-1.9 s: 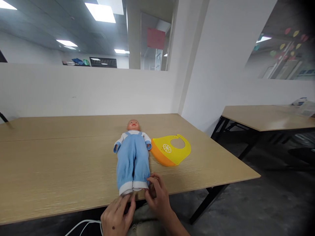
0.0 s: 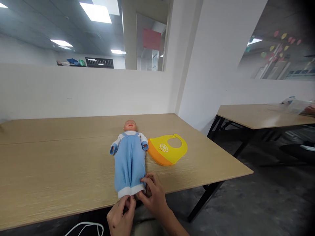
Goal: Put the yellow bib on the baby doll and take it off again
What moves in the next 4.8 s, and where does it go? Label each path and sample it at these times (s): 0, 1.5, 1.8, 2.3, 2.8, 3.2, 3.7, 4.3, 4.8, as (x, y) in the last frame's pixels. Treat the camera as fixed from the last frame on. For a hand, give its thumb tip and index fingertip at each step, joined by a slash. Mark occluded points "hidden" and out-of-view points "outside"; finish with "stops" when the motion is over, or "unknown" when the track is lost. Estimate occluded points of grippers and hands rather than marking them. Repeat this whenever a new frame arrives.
left hand: (132, 196)/(132, 197) (126, 196)/(126, 196) (123, 189)/(126, 180) (123, 190)/(127, 181) (124, 190)/(127, 182) (124, 190)/(127, 182) (122, 191)/(125, 182) (120, 190)/(117, 180) (119, 190)/(116, 179)
right hand: (142, 191)/(141, 181) (140, 192)/(139, 183) (140, 192)/(138, 182) (139, 191)/(139, 183) (138, 190)/(139, 182) (138, 190)/(139, 181) (143, 192)/(142, 179) (191, 149)/(193, 147) (187, 148)/(188, 147)

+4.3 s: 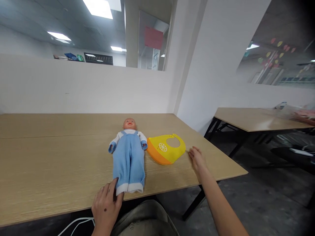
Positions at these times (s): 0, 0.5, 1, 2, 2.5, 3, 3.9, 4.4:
yellow bib with orange pocket: (166, 149) (166, 149) (163, 153) (149, 173) (137, 170) (131, 136) stops
left hand: (119, 188)/(116, 178) (118, 188)/(115, 177) (118, 188)/(115, 178) (118, 207)/(121, 184) (99, 164)/(112, 159) (116, 119)/(118, 121) (122, 128)/(122, 129) (125, 127)/(126, 128)

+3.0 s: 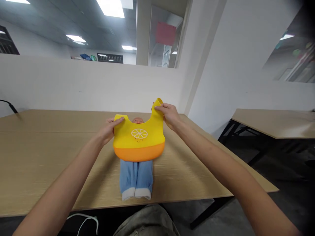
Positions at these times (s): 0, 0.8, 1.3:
left hand: (125, 119)/(126, 121) (131, 128)/(130, 128) (133, 126)/(134, 128)
right hand: (155, 107)/(160, 110) (150, 124)/(150, 125) (145, 129)/(146, 129)

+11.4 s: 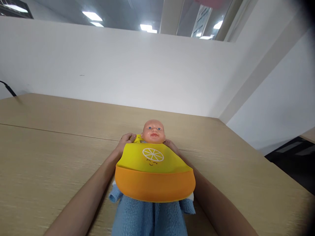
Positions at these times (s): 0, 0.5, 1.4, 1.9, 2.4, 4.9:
left hand: (139, 135)/(134, 141) (140, 135)/(137, 139) (137, 135)/(132, 139) (137, 141)/(138, 138) (136, 140)/(135, 132) (137, 138)/(135, 134)

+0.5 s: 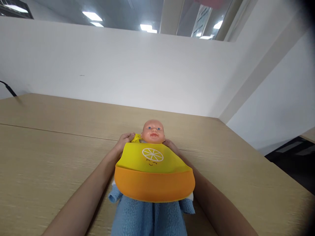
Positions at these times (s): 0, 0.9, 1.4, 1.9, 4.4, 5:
left hand: (139, 134)/(137, 139) (137, 135)/(132, 139) (136, 140)/(138, 138) (135, 140)/(134, 132) (137, 138)/(134, 134) (138, 141)/(136, 134)

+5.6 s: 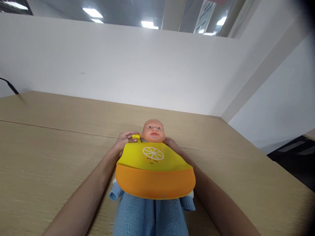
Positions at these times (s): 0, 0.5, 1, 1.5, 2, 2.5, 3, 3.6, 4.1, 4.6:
left hand: (140, 140)/(138, 134) (140, 138)/(138, 134) (141, 138)/(138, 135) (140, 137)/(137, 135) (140, 139)/(138, 135) (140, 139)/(137, 135) (141, 138)/(139, 135) (141, 140)/(141, 136) (137, 142)/(140, 141) (137, 146)/(141, 143)

